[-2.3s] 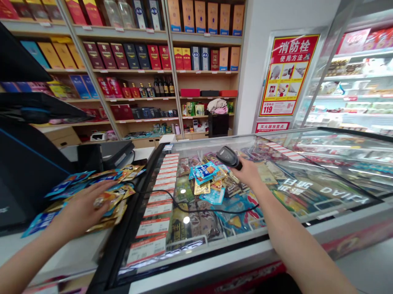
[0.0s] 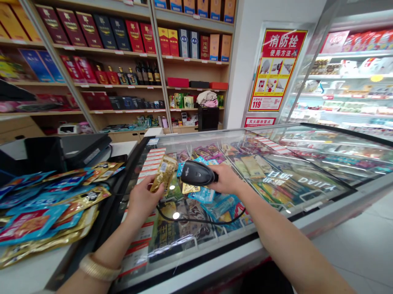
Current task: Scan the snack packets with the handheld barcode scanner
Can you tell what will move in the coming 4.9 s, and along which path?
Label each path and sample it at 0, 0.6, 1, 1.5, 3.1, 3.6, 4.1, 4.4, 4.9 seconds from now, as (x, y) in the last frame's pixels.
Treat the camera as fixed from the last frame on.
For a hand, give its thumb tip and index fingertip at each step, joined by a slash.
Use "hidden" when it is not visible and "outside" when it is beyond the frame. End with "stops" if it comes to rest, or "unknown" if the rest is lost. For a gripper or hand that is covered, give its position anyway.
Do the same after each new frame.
black handheld barcode scanner: (198, 174) (198, 173) (223, 149) (223, 151) (217, 153) (204, 166) (197, 175) (197, 176) (206, 163)
gold snack packet: (164, 174) (164, 174) (169, 169) (196, 164) stops
blue snack packet: (29, 225) (29, 225) (29, 225) (29, 225) hidden (155, 163) (157, 170) stops
left hand: (163, 184)/(162, 180) (164, 185)/(162, 178) (167, 174)/(171, 169) (182, 171)/(189, 158) unknown
right hand: (205, 184)/(201, 177) (205, 183)/(201, 177) (224, 160)/(225, 154) (223, 160)/(227, 156) (218, 165)/(219, 159) (209, 179)/(206, 173) (206, 187)/(200, 181) (206, 188)/(199, 182) (210, 176)/(207, 169)

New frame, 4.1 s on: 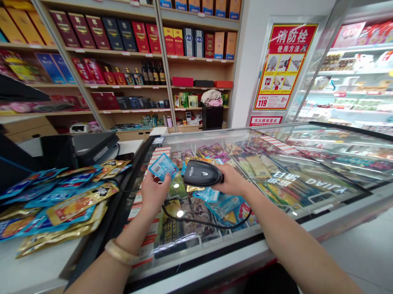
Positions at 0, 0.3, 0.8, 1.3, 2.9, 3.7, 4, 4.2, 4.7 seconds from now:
black handheld barcode scanner: (202, 174) (202, 174) (210, 162) (230, 147) (219, 155) (207, 169) (200, 179) stops
blue snack packet: (163, 167) (163, 168) (165, 168) (177, 173) (177, 182) stops
blue snack packet: hidden hidden hidden hidden (21, 161) (163, 169) (163, 172) stops
left hand: (170, 174)/(165, 171) (170, 174)/(165, 171) (171, 174)/(167, 171) (178, 181)/(176, 176) (12, 178)/(14, 177) (171, 174)/(166, 170) (173, 175)/(169, 175) stops
right hand: (211, 185)/(205, 180) (210, 186)/(204, 181) (215, 174)/(212, 168) (230, 157)/(232, 154) (222, 166)/(222, 161) (213, 181)/(208, 174) (209, 188)/(203, 183) stops

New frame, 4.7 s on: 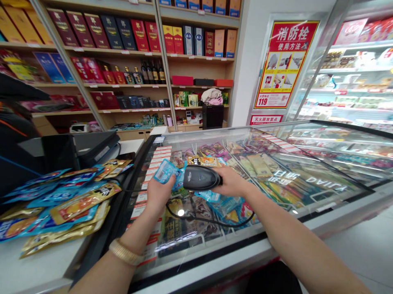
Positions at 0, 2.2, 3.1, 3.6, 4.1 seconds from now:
black handheld barcode scanner: (201, 179) (224, 156) (220, 155) (209, 169) (199, 181)
blue snack packet: (166, 172) (178, 174) (178, 174) (178, 174) hidden
blue snack packet: hidden (39, 177) (146, 164) (160, 169) (163, 169)
left hand: (175, 175)/(172, 174) (38, 180)/(38, 188) (157, 168)/(154, 166) (171, 177)/(170, 175) (172, 178)/(172, 175)
right hand: (211, 188)/(205, 184) (226, 166)/(225, 161) (223, 166)/(223, 163) (213, 182)/(210, 175) (207, 192)/(206, 187)

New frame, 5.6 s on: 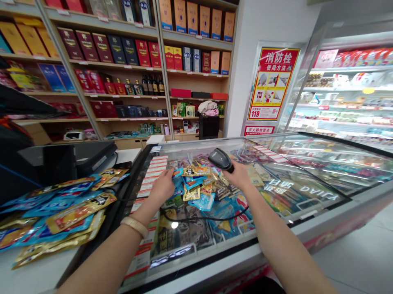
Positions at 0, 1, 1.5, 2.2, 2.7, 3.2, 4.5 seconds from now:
black handheld barcode scanner: (221, 160) (218, 163) (216, 164) (212, 166) (201, 181) (198, 186) (216, 163)
blue snack packet: (177, 173) (173, 180) (173, 180) (173, 180) (173, 180) (173, 180) hidden
gold snack packet: (82, 211) (94, 207) (116, 193) (148, 174) (163, 175) (162, 175) (172, 179)
left hand: (169, 181)/(173, 169) (91, 212)/(87, 204) unknown
right hand: (223, 170)/(223, 166) (220, 173)/(220, 167) (219, 173)/(220, 171) (214, 177)/(213, 171) (206, 191)/(203, 184) (206, 195)/(200, 189) (219, 174)/(220, 171)

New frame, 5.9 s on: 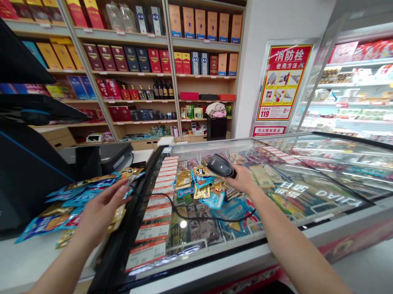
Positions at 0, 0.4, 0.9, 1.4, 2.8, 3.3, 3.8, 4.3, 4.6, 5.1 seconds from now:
black handheld barcode scanner: (221, 167) (214, 174) (209, 180) (209, 180) (232, 161) (224, 166) (220, 168) (209, 178) (203, 186) (203, 185)
blue snack packet: (125, 192) (173, 173) (184, 179) (184, 179) (203, 171) stops
blue snack packet: (76, 217) (76, 217) (76, 217) (76, 217) (76, 217) (91, 219) (105, 189) (168, 173) (171, 177) (172, 177)
left hand: (127, 186)/(130, 182) (165, 172)/(177, 169) (175, 177)/(183, 175) (176, 177)/(184, 175) (171, 185)/(168, 172) (97, 221)/(94, 214) (110, 192)/(109, 197) (175, 178)/(172, 180) (178, 184)/(176, 184) (177, 184)/(177, 184)
right hand: (225, 176)/(223, 172) (218, 184)/(215, 179) (214, 190)/(210, 183) (214, 190)/(210, 183) (234, 171)/(233, 165) (227, 176)/(226, 172) (223, 179)/(221, 175) (213, 190)/(209, 183) (209, 196)/(206, 191) (209, 195)/(207, 190)

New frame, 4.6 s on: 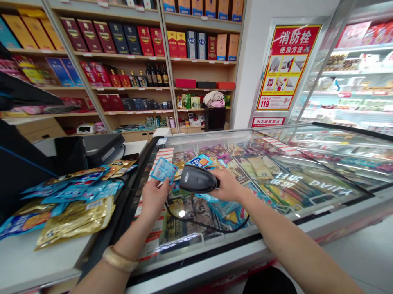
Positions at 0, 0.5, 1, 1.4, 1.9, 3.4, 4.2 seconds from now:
black handheld barcode scanner: (198, 180) (199, 179) (205, 169) (227, 150) (226, 152) (220, 156) (206, 170)
blue snack packet: (163, 171) (164, 170) (163, 170) (192, 168) (201, 161) stops
gold snack packet: (80, 215) (80, 215) (80, 215) (80, 215) (80, 215) (100, 187) (180, 176)
left hand: (172, 177)/(170, 177) (171, 178)/(171, 178) (171, 178)/(169, 176) (192, 174)/(189, 173) (197, 164)/(193, 159) (94, 192)/(86, 196) (179, 177)/(173, 179)
right hand: (205, 191)/(202, 185) (205, 190)/(203, 184) (212, 181)/(209, 175) (229, 161)/(228, 154) (228, 163)/(227, 156) (221, 167)/(221, 164) (212, 182)/(209, 176)

